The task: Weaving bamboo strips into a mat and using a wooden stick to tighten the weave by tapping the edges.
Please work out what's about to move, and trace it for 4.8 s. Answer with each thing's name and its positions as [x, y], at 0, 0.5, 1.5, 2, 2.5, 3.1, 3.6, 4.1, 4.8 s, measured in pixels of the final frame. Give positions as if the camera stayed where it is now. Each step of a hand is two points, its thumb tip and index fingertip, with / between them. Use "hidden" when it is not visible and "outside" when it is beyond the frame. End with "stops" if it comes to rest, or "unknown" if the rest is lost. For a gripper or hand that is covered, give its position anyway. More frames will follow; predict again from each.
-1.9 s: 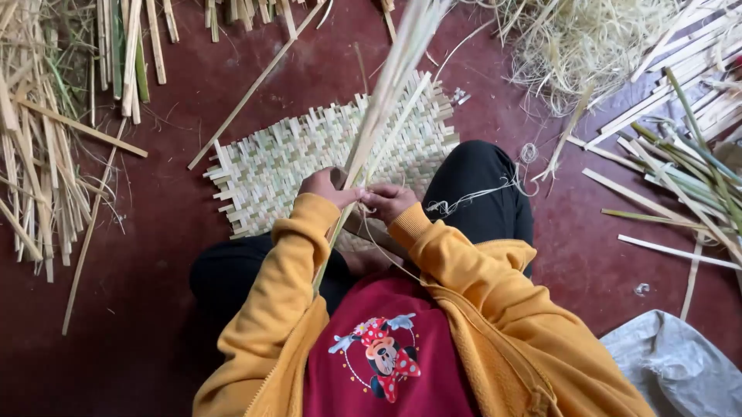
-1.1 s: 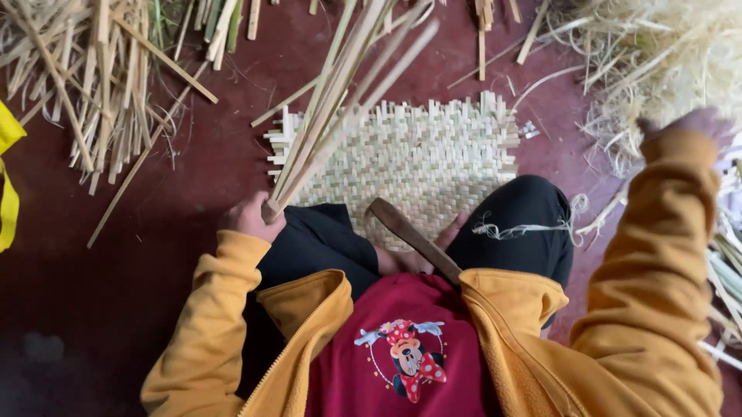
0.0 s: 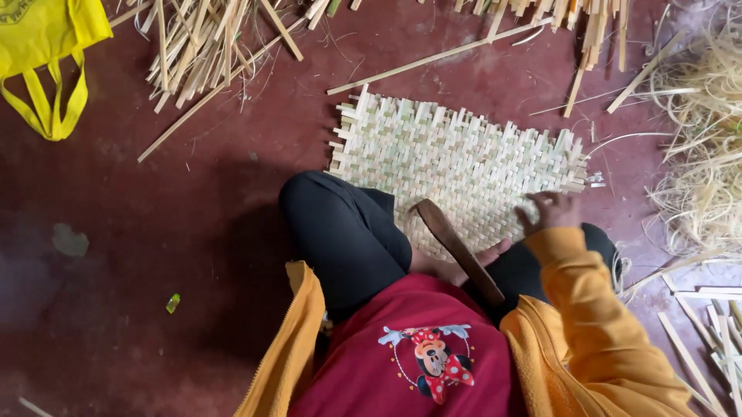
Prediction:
long flat wooden beater stick: [459, 250] [457, 242] [444, 243] [441, 244] [514, 243] [627, 237] [626, 231] [622, 231] [587, 205]
small wooden wedge: hidden hidden hidden hidden hidden [397, 130] [421, 140] [424, 128] [439, 130]
single long bamboo strip: [438, 57] [438, 57] [462, 51] hidden hidden hidden hidden hidden hidden
left hand: [165, 354]/[153, 352] [199, 288]/[193, 282] [322, 114]/[324, 102] unknown
right hand: [515, 209]/[528, 195] [457, 265]/[466, 235] [438, 273]/[450, 244] [437, 274]/[448, 244] [534, 265]/[523, 255] [584, 271]/[615, 258] [586, 272]/[623, 258] [588, 273]/[628, 258] [574, 255]/[605, 240]

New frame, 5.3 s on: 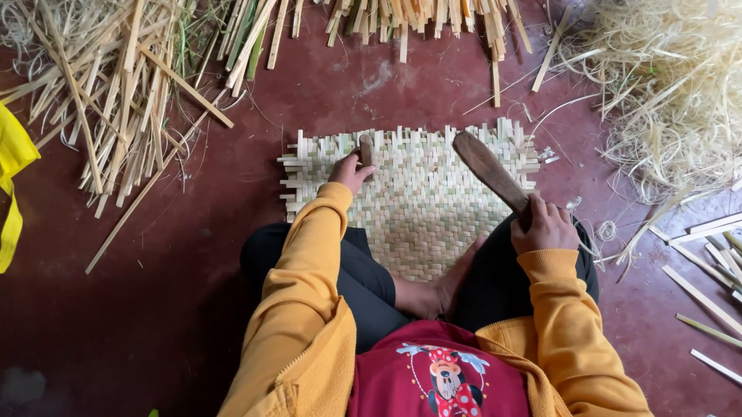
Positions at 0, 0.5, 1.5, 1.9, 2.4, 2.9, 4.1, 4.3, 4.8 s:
long flat wooden beater stick: [495, 177] [495, 174] [475, 153] [424, 84] [388, 132] [395, 139] [368, 138] [379, 120] [377, 88]
small wooden wedge: [366, 153] [367, 152] [365, 152] [369, 154] [369, 150] [371, 148] [350, 149] [343, 151] [329, 151]
left hand: [374, 169]/[365, 156] [373, 170]/[364, 156] [372, 165]/[363, 149] [373, 168]/[364, 152] [373, 162]/[368, 146] [376, 163]/[369, 146] [359, 167]/[350, 152] [351, 165]/[342, 151] [337, 163]/[326, 149]
right hand: [514, 223]/[532, 197] [513, 222]/[532, 196] [491, 196]/[501, 168] [435, 147]/[442, 122] [436, 159]/[430, 138] [442, 174]/[438, 159] [418, 162]/[415, 148] [419, 168]/[417, 151] [413, 149]/[410, 124]

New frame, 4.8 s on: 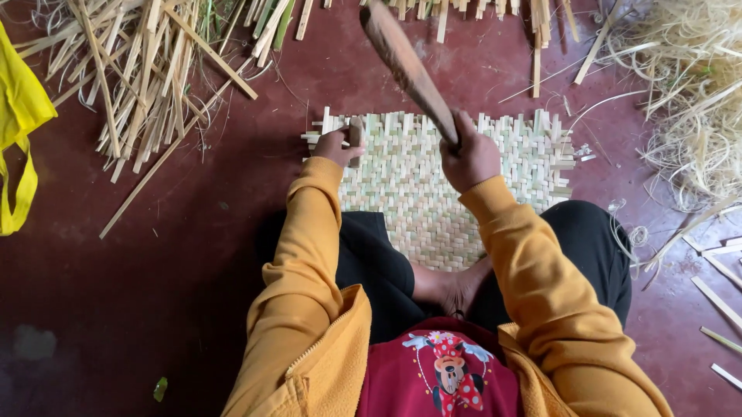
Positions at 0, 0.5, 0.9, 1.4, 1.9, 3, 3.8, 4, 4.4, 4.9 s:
long flat wooden beater stick: [414, 75] [372, 94] [371, 126] [385, 66] [341, 96] [349, 116] [422, 85] [441, 80] [385, 126] [444, 73]
small wooden wedge: [355, 139] [353, 136] [350, 141] [335, 137] [332, 135] [334, 135] [353, 136] [357, 141] [358, 142] [376, 146]
left hand: [363, 152]/[352, 137] [362, 151]/[351, 137] [359, 150]/[351, 137] [346, 150]/[335, 141] [341, 153]/[334, 138] [343, 151]/[333, 139] [364, 150]/[350, 138] [369, 153]/[353, 142] [367, 158]/[355, 141] [381, 158]/[370, 149]
right hand: [445, 143]/[445, 116] [440, 145]/[448, 136] [422, 156]/[421, 142] [414, 129]/[417, 110] [398, 144]/[396, 132] [408, 140]/[415, 131] [438, 165]/[437, 157] [439, 140]/[442, 133] [433, 167]/[436, 158] [460, 133]/[461, 124]

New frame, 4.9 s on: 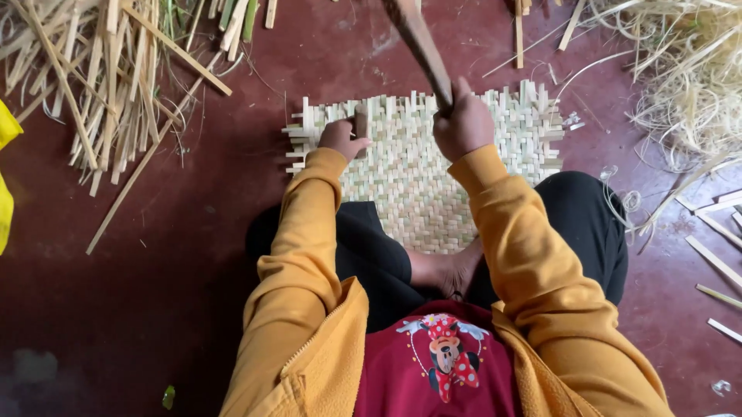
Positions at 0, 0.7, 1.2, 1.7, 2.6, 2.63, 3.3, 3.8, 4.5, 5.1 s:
long flat wooden beater stick: [422, 49] [422, 82] [503, 36] [487, 53] [421, 111] [422, 109] [573, 36] [458, 90] [623, 45] [531, 67]
small wooden wedge: [361, 131] [357, 119] [380, 122] [382, 121] [401, 129] [402, 129] [427, 123] [422, 120] [435, 125] [416, 125]
left hand: [367, 143]/[355, 135] [369, 139]/[358, 126] [388, 138]/[375, 127] [394, 137]/[381, 126] [411, 142]/[400, 128] [410, 142]/[400, 130] [433, 139]/[424, 132] [428, 142]/[420, 133] [442, 140]/[436, 134] [425, 141]/[414, 133]
right hand: [444, 111]/[444, 101] [458, 147]/[461, 139] [485, 96]/[489, 82] [494, 134]/[500, 122] [476, 144]/[477, 135] [475, 144]/[477, 136] [550, 97]/[552, 77] [507, 143]/[509, 134] [588, 95]/[598, 81] [531, 142]/[542, 132]

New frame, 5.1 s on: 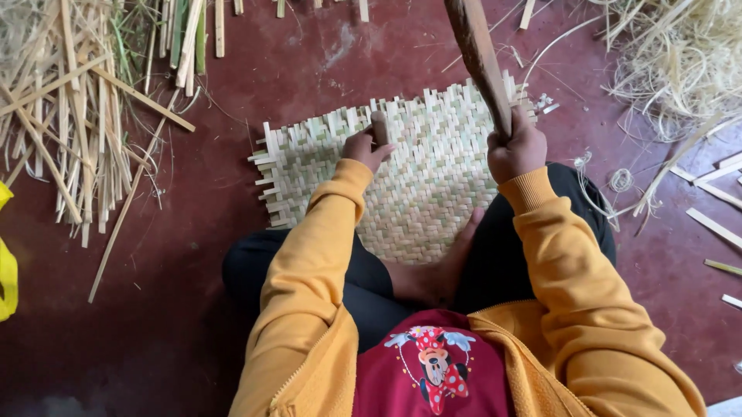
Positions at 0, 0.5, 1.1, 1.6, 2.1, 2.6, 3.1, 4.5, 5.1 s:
long flat wooden beater stick: [481, 60] [497, 47] [448, 103] [415, 162] [401, 201] [534, 147] [540, 137] [567, 99] [561, 99]
small wooden wedge: [380, 132] [380, 136] [373, 133] [239, 187] [260, 169] [258, 175] [253, 174] [272, 149] [256, 160]
left hand: [391, 147]/[380, 140] [391, 149]/[378, 140] [382, 148]/[371, 143] [246, 174]/[246, 178] [249, 157]/[262, 163] [251, 161]/[260, 166] [248, 162]/[248, 166] [282, 158]/[266, 145] [262, 161]/[248, 147]
right hand: [494, 136]/[503, 125] [482, 103]/[489, 103] [439, 176]/[448, 172] [408, 225]/[411, 238] [400, 242]/[413, 245] [491, 179]/[494, 179] [510, 161]/[525, 164] [532, 174]/[539, 171] [533, 170]/[538, 172]

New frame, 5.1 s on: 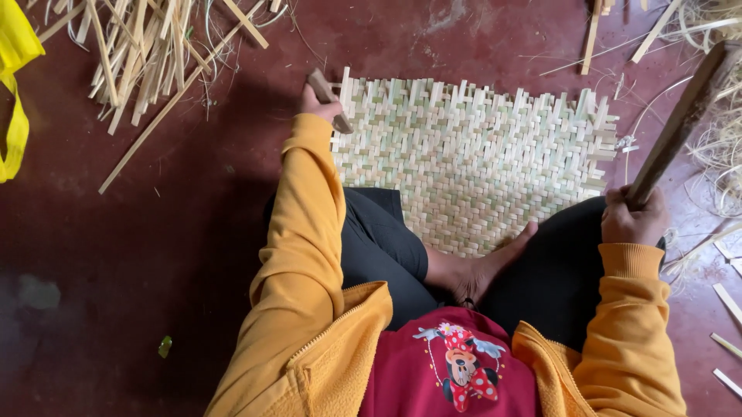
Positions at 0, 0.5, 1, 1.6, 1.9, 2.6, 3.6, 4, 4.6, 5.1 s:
long flat wooden beater stick: [678, 125] [672, 118] [671, 117] [472, 20] [368, 36] [439, 42] [382, 79] [463, 25] outside [575, 9]
small wooden wedge: [329, 101] [333, 96] [336, 95] [342, 96] [345, 88] [362, 95] [358, 100] [377, 94] [381, 103] [376, 100]
left hand: [336, 104]/[325, 86] [340, 108]/[330, 89] [340, 113]/[333, 103] [352, 114]/[338, 100] [353, 113]/[343, 95] [373, 109]/[358, 97] [369, 113]/[360, 99] [389, 109]/[378, 98] [390, 119]/[374, 116] [385, 114]/[376, 104]
right hand: [617, 189]/[623, 193] [614, 185]/[621, 189] [615, 186]/[621, 190] [449, 77]/[461, 67] [423, 107]/[425, 95] [447, 130]/[449, 110] [443, 107]/[438, 95] [474, 114]/[476, 94] [528, 49]/[542, 19] [529, 54]/[544, 23]

